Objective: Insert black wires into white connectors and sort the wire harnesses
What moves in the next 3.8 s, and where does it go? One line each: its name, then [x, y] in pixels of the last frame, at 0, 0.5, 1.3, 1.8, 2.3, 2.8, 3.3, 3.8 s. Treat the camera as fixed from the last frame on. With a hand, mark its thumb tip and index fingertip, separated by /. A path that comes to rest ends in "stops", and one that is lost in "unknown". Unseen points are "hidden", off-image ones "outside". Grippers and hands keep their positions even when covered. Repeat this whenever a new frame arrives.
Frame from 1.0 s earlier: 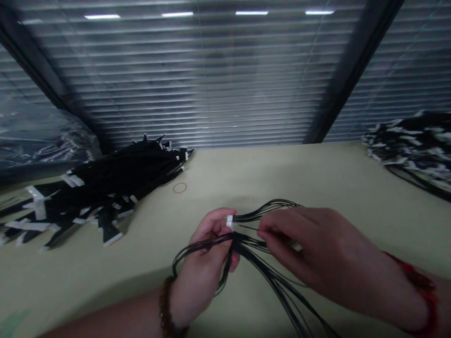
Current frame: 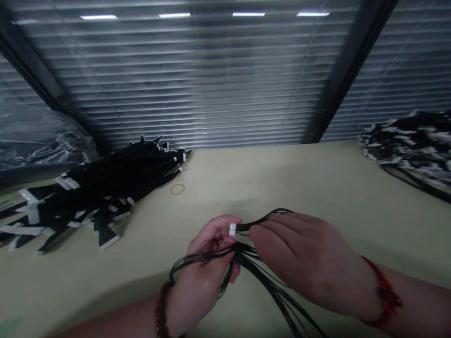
black wire harness with white connector: [240, 247] [237, 243] [242, 247] [238, 243] [241, 249] [245, 253] [245, 252] [235, 238]
left hand: [240, 238]/[238, 225] [234, 230]/[233, 220] [240, 236]/[240, 227] [234, 235]/[234, 221] [236, 237]/[239, 227] [241, 241]/[245, 232] [240, 237]/[245, 231] [233, 230]/[231, 216]
right hand: [258, 242]/[258, 251] [262, 254]/[269, 274] [309, 209]/[335, 250] unknown

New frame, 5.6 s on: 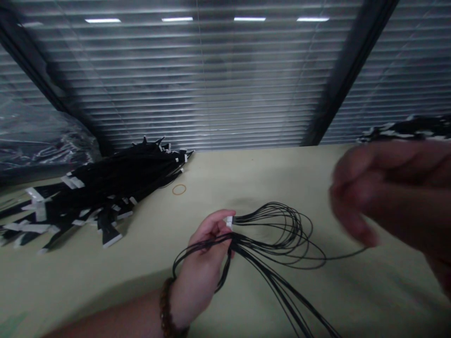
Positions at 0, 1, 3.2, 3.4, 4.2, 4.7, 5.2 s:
black wire harness with white connector: [237, 238] [242, 246] [236, 237] [238, 241] [239, 245] [246, 254] [236, 238]
left hand: [236, 233]/[232, 216] [240, 238]/[239, 224] [235, 232]/[232, 215] [237, 232]/[236, 220] [235, 234]/[237, 222] [242, 241]/[247, 232] [234, 231]/[233, 216]
right hand: [298, 208]/[302, 232] [265, 243]/[271, 265] unknown

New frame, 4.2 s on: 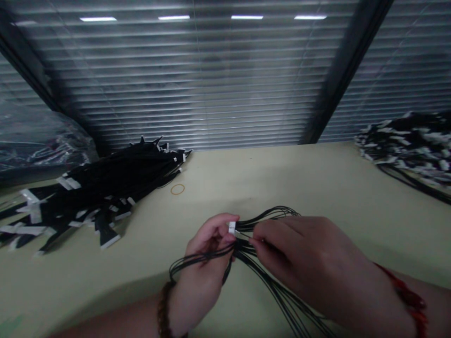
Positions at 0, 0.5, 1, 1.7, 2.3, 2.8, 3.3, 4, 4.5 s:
black wire harness with white connector: [239, 244] [245, 254] [236, 237] [232, 232] [237, 240] [237, 239] [235, 238] [236, 242] [240, 246]
left hand: [235, 233]/[236, 221] [241, 241]/[246, 231] [233, 231]/[232, 215] [229, 227]/[227, 211] [238, 236]/[233, 219] [235, 234]/[233, 217] [235, 234]/[231, 216] [237, 237]/[233, 219] [241, 239]/[237, 222]
right hand: [259, 237]/[263, 254] [257, 239]/[261, 254] [308, 269]/[312, 296] [302, 273]/[314, 299] [250, 249]/[260, 267] [365, 178]/[355, 242] unknown

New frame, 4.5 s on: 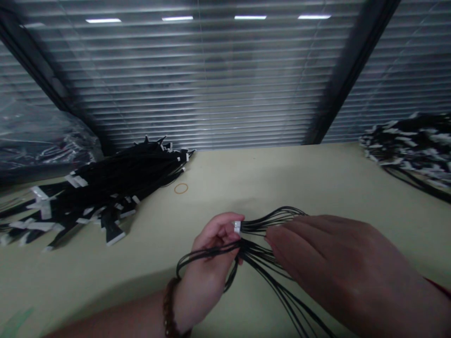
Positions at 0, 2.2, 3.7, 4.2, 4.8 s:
black wire harness with white connector: [243, 244] [240, 237] [240, 239] [223, 220] [229, 225]
left hand: [244, 238]/[240, 221] [238, 232]/[236, 216] [236, 229]/[236, 217] [218, 213]/[214, 200] [227, 219]/[225, 206]
right hand: [281, 241]/[285, 267] [327, 180]/[315, 206] [268, 226]/[270, 237] unknown

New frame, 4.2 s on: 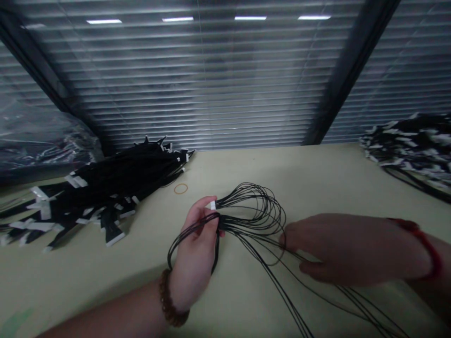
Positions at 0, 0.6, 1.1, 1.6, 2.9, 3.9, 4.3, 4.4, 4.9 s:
black wire harness with white connector: [223, 221] [229, 226] [238, 237] [238, 237] [235, 233] [239, 242] [244, 247] [245, 249] [229, 227]
left hand: [218, 213]/[214, 200] [227, 220]/[224, 206] [231, 225]/[233, 216] [232, 225]/[233, 215] [232, 228]/[229, 212] [238, 233]/[238, 222] [243, 237]/[244, 225] [247, 240]/[248, 227] [226, 218]/[223, 205]

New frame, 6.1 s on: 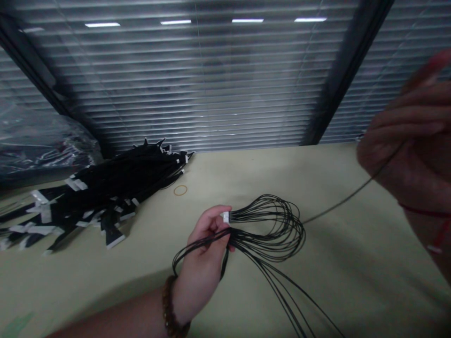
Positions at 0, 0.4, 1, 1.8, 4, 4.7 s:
black wire harness with white connector: [234, 234] [238, 244] [238, 244] [241, 245] [234, 233] [234, 236]
left hand: [231, 228]/[230, 213] [235, 234]/[235, 222] [235, 233]/[235, 223] [238, 234]/[239, 223] [231, 228]/[227, 214] [233, 233]/[229, 216]
right hand: [442, 128]/[411, 191] [264, 239]/[265, 251] [263, 241]/[269, 259] [257, 240]/[259, 253] [380, 145]/[325, 192] [267, 235]/[269, 251]

